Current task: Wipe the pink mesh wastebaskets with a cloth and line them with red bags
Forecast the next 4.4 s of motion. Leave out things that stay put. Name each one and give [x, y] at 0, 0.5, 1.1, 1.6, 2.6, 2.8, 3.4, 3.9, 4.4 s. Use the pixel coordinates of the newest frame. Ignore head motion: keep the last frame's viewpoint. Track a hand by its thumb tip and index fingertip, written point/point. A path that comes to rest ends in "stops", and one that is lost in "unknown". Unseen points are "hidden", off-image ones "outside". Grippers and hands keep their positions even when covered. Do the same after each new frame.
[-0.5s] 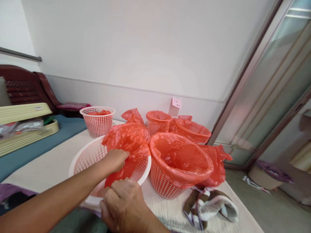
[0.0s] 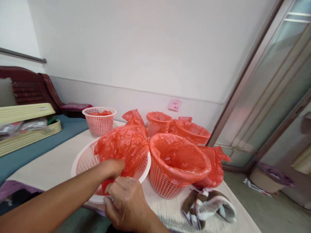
pink mesh wastebasket: [100, 168] [116, 171] [113, 171] [113, 171] [107, 175] [106, 178] [102, 183] [105, 181] [98, 190]
red plastic bag: hidden hidden [122, 156] [123, 156] [116, 164] [114, 166] [110, 165] [112, 169] [103, 185]
right hand: [107, 198]/[109, 199] [105, 198]/[112, 197] [105, 200]/[113, 201] [105, 201]/[109, 198] [106, 206]/[108, 204] [110, 206]/[111, 210] [131, 186]/[123, 182] [135, 198]/[124, 187] [123, 211]/[115, 212]

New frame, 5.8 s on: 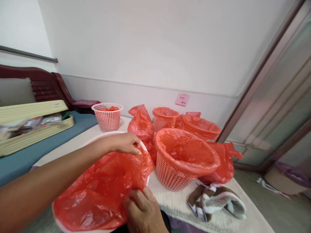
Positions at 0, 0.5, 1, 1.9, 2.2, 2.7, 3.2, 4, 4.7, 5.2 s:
pink mesh wastebasket: [103, 184] [103, 184] [102, 184] [105, 180] [104, 181] [102, 183] [102, 186] [103, 188] [109, 192] [113, 194]
red plastic bag: [104, 188] [104, 184] [105, 183] [116, 182] [115, 181] [110, 182] [109, 184] [110, 185] [121, 193] [125, 196]
left hand: [137, 151]/[134, 152] [138, 144]/[134, 148] [140, 144]/[140, 144] [138, 136]/[135, 137] [140, 132]/[137, 133] [128, 135]/[125, 135] [127, 142]/[126, 140] [127, 141]/[128, 140] [132, 144]/[136, 143] [138, 145]/[141, 146]
right hand: [130, 206]/[125, 205] [128, 205]/[124, 208] [129, 204]/[124, 208] [150, 198]/[142, 188] [151, 189]/[142, 186] [152, 185]/[143, 184] [150, 187]/[141, 189] [151, 181]/[144, 179] [153, 164]/[155, 165] [151, 156]/[152, 150]

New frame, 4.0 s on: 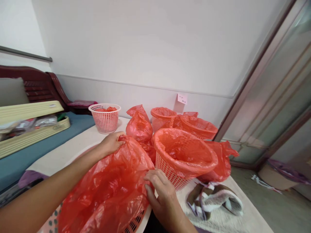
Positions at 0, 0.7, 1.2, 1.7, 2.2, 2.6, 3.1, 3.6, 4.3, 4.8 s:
pink mesh wastebasket: [102, 191] [108, 195] [112, 197] [114, 197] [114, 197] [114, 200] [110, 205] [107, 203] [109, 203] [115, 200]
red plastic bag: [109, 188] [121, 195] [125, 198] [125, 197] [125, 198] [120, 202] [117, 205] [111, 203] [111, 200] [115, 197]
left hand: [125, 141]/[127, 141] [131, 144]/[135, 144] [137, 146]/[140, 146] [138, 147]/[141, 147] [138, 148]/[142, 147] [138, 149]/[140, 144] [127, 160]/[128, 164] [121, 145]/[114, 151] unknown
right hand: [151, 182]/[144, 180] [153, 165]/[155, 165] [151, 156]/[151, 150] [159, 154]/[157, 151] [157, 155]/[153, 151] [152, 162]/[149, 153] [154, 163]/[151, 155] [152, 166]/[149, 156] [151, 164]/[149, 155] [153, 160]/[151, 156]

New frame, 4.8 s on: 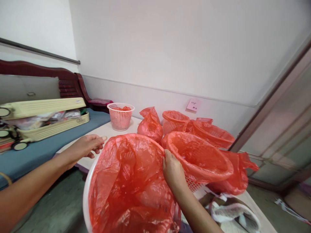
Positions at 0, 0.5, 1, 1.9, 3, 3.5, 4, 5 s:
pink mesh wastebasket: [130, 188] [130, 186] [130, 183] [129, 179] [130, 165] [128, 165] stops
red plastic bag: [132, 184] [133, 185] [131, 180] [130, 172] [130, 159] [128, 160] [129, 159] [127, 163]
left hand: [109, 140]/[103, 144] [102, 150]/[101, 153] [93, 149]/[94, 160] unknown
right hand: [167, 158]/[164, 155] [165, 156]/[162, 155] [165, 154]/[162, 154] [162, 150]/[160, 150] [159, 145]/[158, 146] stops

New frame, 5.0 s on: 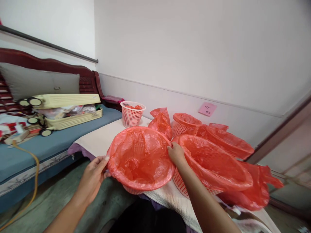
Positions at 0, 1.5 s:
left hand: [110, 156]/[110, 160] [113, 163]/[110, 162]
right hand: [169, 146]/[168, 148] [173, 180]/[170, 183]

